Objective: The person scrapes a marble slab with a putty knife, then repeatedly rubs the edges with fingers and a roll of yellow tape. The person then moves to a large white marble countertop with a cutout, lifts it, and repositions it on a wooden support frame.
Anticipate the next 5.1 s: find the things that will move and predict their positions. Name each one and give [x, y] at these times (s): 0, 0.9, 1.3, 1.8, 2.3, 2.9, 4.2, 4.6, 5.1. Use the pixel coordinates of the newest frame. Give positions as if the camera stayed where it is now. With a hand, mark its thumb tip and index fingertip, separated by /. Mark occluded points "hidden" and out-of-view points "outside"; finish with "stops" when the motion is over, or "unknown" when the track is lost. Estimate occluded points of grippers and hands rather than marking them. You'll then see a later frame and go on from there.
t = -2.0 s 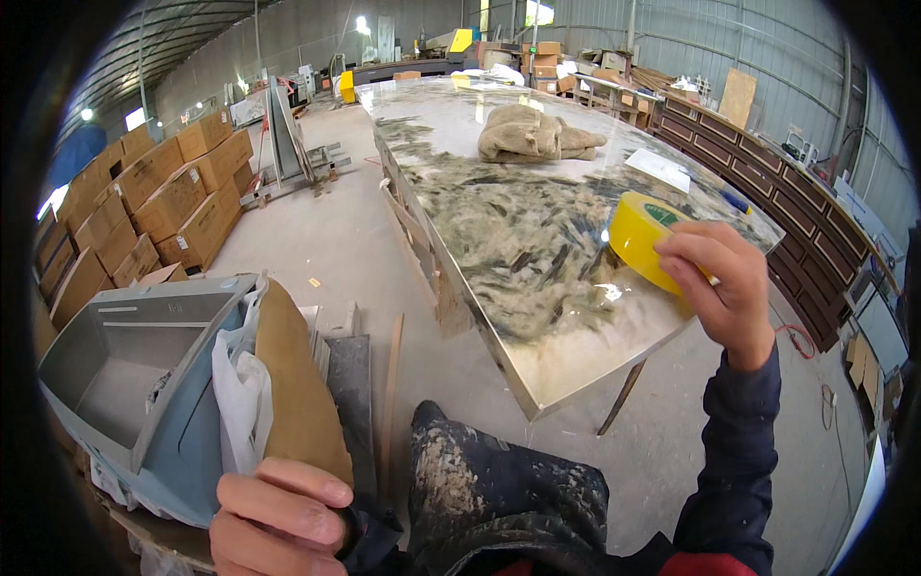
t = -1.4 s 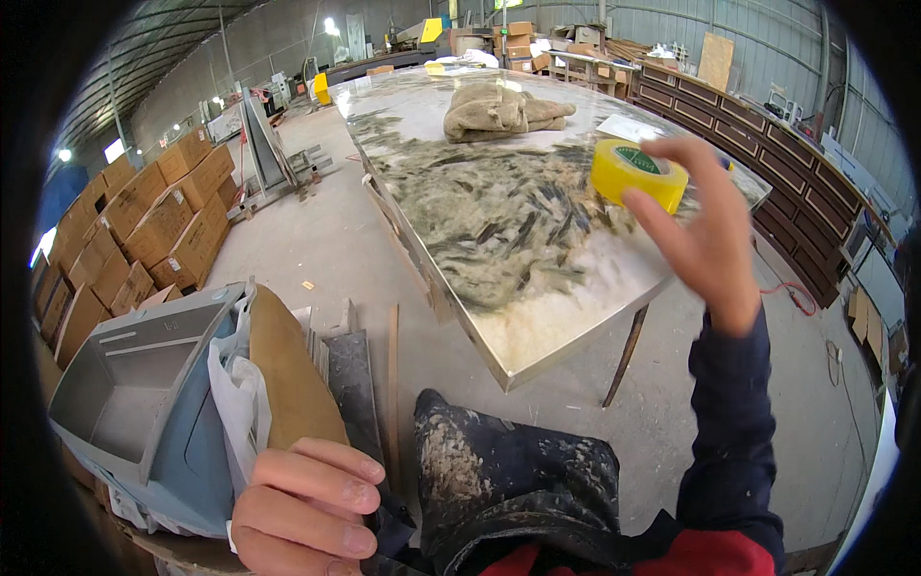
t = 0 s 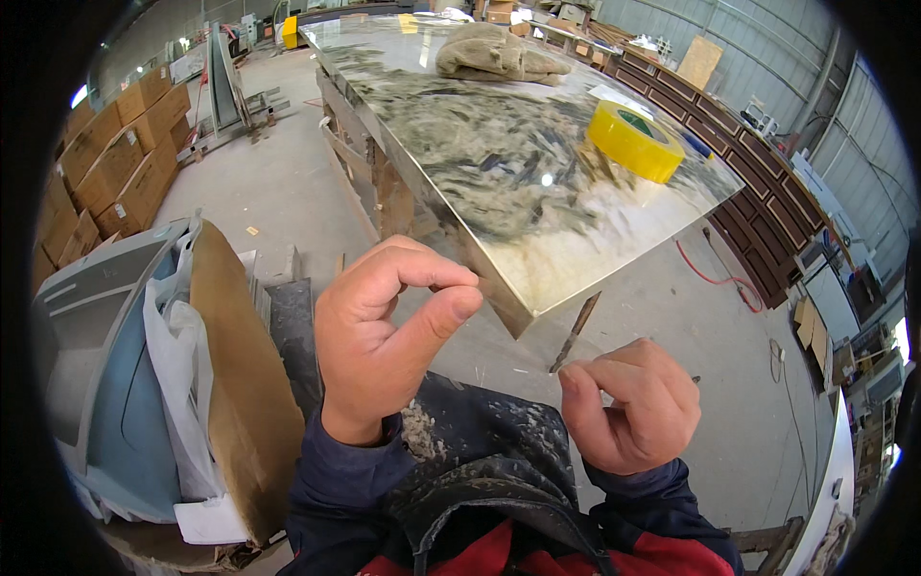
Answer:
strip of clear tape: [515, 343] [529, 337] [527, 336] [532, 339] [508, 333] [504, 335] [516, 335] [529, 328] [530, 335]
left hand: [473, 296]/[460, 284] [498, 304]/[457, 274] [513, 303]/[431, 222] [460, 158]/[444, 88] [529, 348]/[493, 287] [473, 319]/[472, 261] [499, 320]/[472, 215] stops
right hand: [556, 373]/[575, 370] [561, 374]/[576, 368] [563, 372]/[576, 366] [563, 368]/[574, 359] [558, 344]/[575, 332] [554, 341]/[577, 330] [608, 344]/[623, 316] [599, 269]/[606, 218] [572, 314]/[567, 244]

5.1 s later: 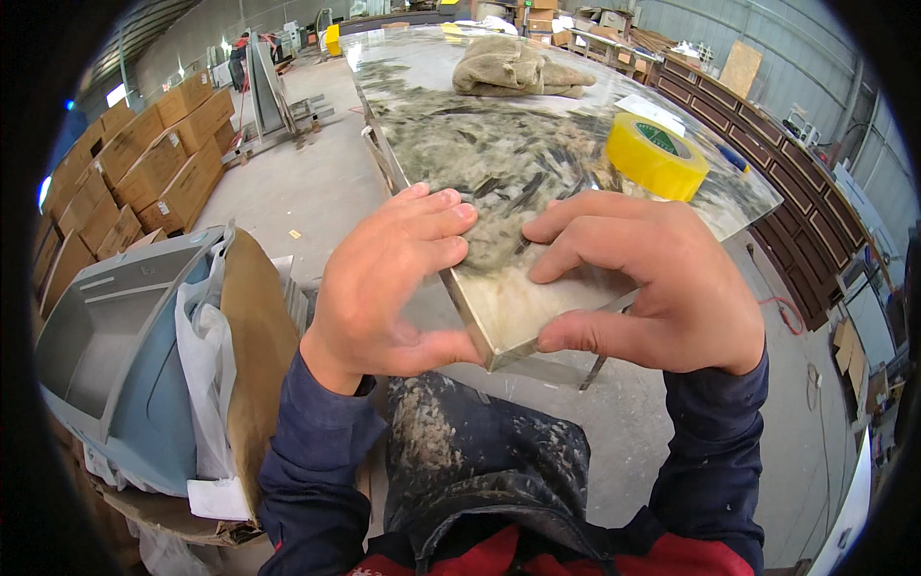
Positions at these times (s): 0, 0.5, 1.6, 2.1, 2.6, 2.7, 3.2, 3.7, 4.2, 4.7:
strip of clear tape: [525, 360] [529, 351] [502, 356] [507, 353] stops
left hand: [490, 339]/[463, 245] [494, 348]/[464, 242] [493, 399]/[385, 243] [551, 342]/[380, 248] [547, 404]/[409, 329] [540, 411]/[446, 346] [437, 378]/[435, 249] [509, 391]/[478, 330] [462, 337]/[466, 289] [450, 320]/[469, 279]
right hand: [561, 344]/[557, 272] [585, 353]/[566, 297] [551, 367]/[576, 360] [575, 349]/[603, 345] [546, 452]/[549, 433] [530, 448]/[528, 427] [493, 411]/[479, 372] [625, 307]/[635, 256] [493, 377]/[529, 308] [638, 290]/[663, 255]

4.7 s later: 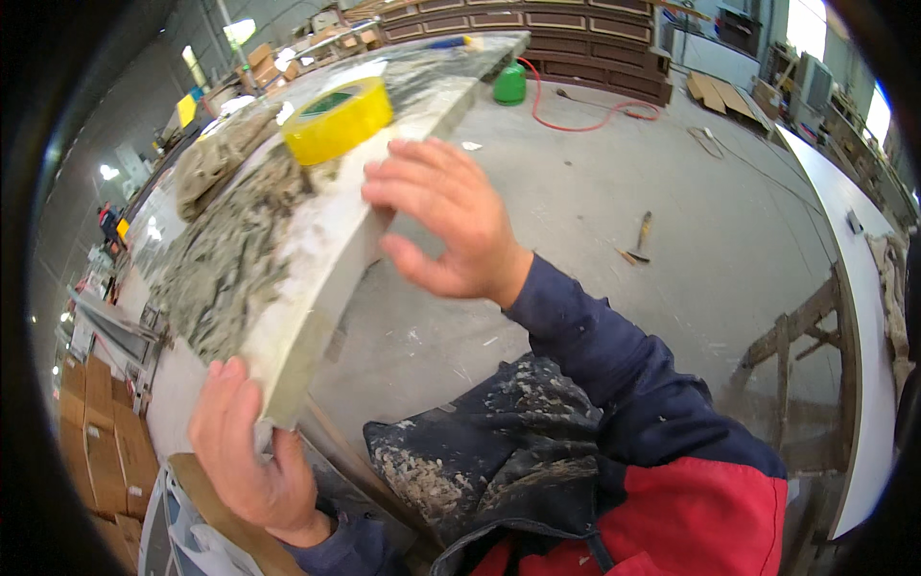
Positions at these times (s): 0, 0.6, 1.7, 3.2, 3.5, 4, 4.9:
left hand: [277, 409]/[242, 378] [269, 442]/[255, 401] [371, 452]/[370, 460] [643, 34]/[639, 37] [701, 48]/[698, 53] [751, 71]/[746, 75] [848, 131]/[845, 134]
right hand: [394, 241]/[373, 198] [495, 259]/[489, 254] outside [733, 40]/[734, 48] [756, 61]/[756, 67] [806, 75]/[805, 79] [881, 160]/[880, 164]

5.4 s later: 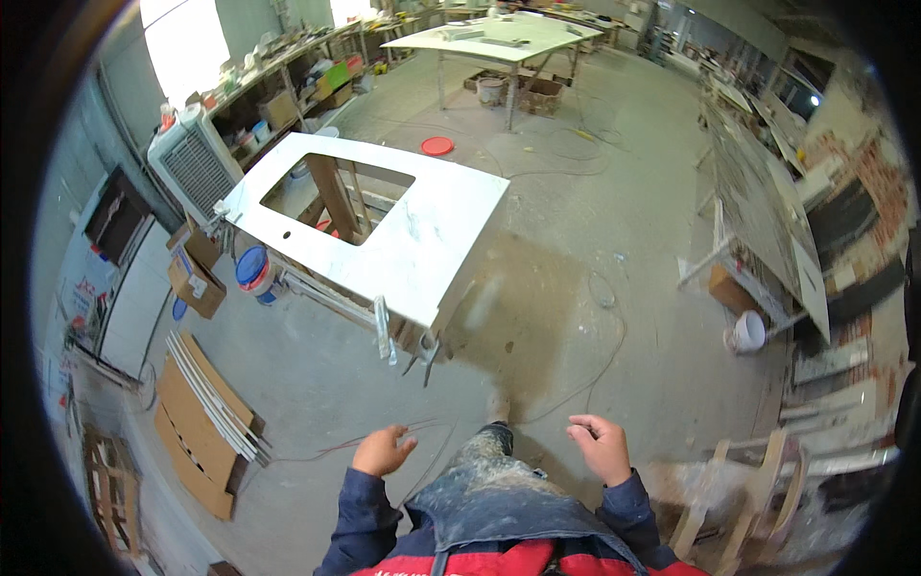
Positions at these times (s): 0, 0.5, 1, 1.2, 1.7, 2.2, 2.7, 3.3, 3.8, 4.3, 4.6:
left hand: [414, 441]/[403, 431] [454, 283]/[439, 282] [468, 284]/[451, 297] [464, 292]/[449, 307] [461, 267]/[447, 282] [478, 202]/[469, 215] [450, 186]/[451, 196] [452, 219]/[456, 216] [435, 185]/[433, 182] [440, 186]/[440, 182] [403, 165]/[409, 166]
right hand: [574, 429]/[573, 421] [596, 266]/[591, 265] [549, 167]/[545, 170] [527, 170]/[522, 173] [505, 154]/[501, 160] [494, 111]/[490, 115] [455, 100]/[452, 105] [378, 104]/[376, 110] [320, 117]/[318, 123] [324, 161]/[320, 170] [317, 219]/[310, 225]

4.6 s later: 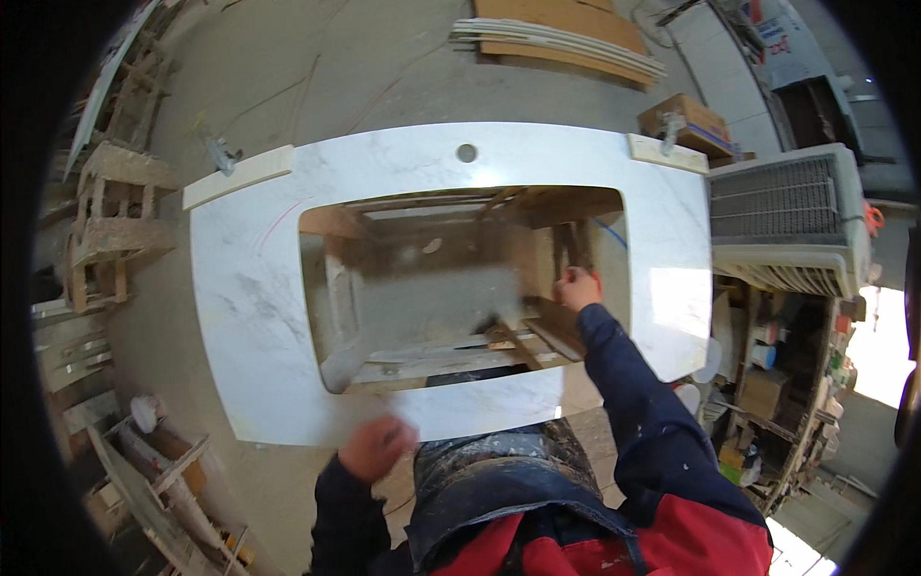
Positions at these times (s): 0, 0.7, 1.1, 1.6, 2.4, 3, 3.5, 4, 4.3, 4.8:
white marble countertop with sink cutout: [458, 281] [465, 220] [461, 219] [467, 207] [489, 241] [499, 266] [493, 281] [486, 265] [488, 266] [486, 284]
wooden support frame: [460, 266] [463, 345] [462, 334] [466, 337] [472, 337] [482, 326] [488, 330] [485, 322] [482, 320] [488, 325]
left hand: [408, 429]/[408, 434] [322, 309]/[309, 311] [327, 303]/[325, 300] [318, 303]/[313, 302] [338, 253]/[335, 253] [358, 218]/[359, 215] [364, 221]/[364, 216] [374, 213]/[374, 207] [374, 202]/[372, 198] [387, 190]/[383, 184]
right hand: [557, 282]/[565, 270] [584, 274]/[590, 278] [581, 274]/[588, 278] [583, 277]/[589, 277] [592, 328]/[596, 332] [592, 335]/[599, 338] [593, 339]/[603, 341] [597, 341]/[605, 345] [598, 337]/[605, 343] [593, 334]/[601, 346]

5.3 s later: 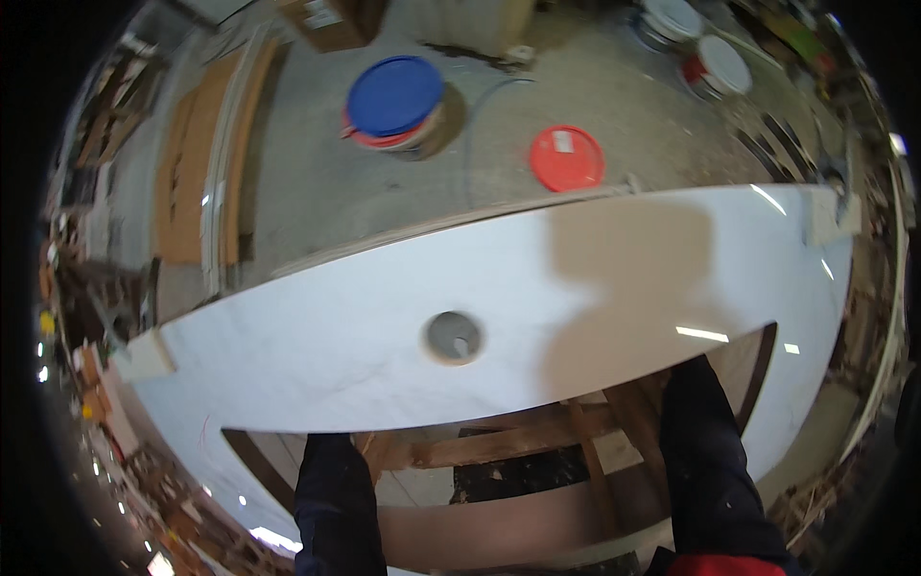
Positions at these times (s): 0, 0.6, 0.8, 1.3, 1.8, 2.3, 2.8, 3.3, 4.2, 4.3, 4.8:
white marble countertop with sink cutout: [489, 374] [454, 284] [466, 279] [504, 244] [487, 218] [510, 293] [511, 360] [599, 250] [532, 298] stops
wooden support frame: [511, 439] [500, 417] [500, 427] [507, 428] [491, 427] [498, 423] [506, 434] [505, 422] [579, 329] stops
left hand: [336, 358]/[327, 348] [342, 351]/[337, 351] [339, 344]/[336, 343] [330, 341]/[327, 336] [333, 339]/[325, 332] [334, 348]/[331, 340] [333, 340]/[328, 332] [338, 321]/[324, 312] [275, 467]/[250, 443] [275, 467]/[248, 443] [245, 427]/[227, 397]
right hand: [660, 308]/[675, 305] [668, 323]/[680, 330] [671, 328]/[682, 331] [673, 328]/[682, 328] [673, 330]/[680, 326] [673, 337]/[678, 334] [664, 342]/[672, 344] [646, 331]/[670, 335] [456, 498]/[459, 467] [444, 501]/[450, 474] [376, 511]/[380, 487]

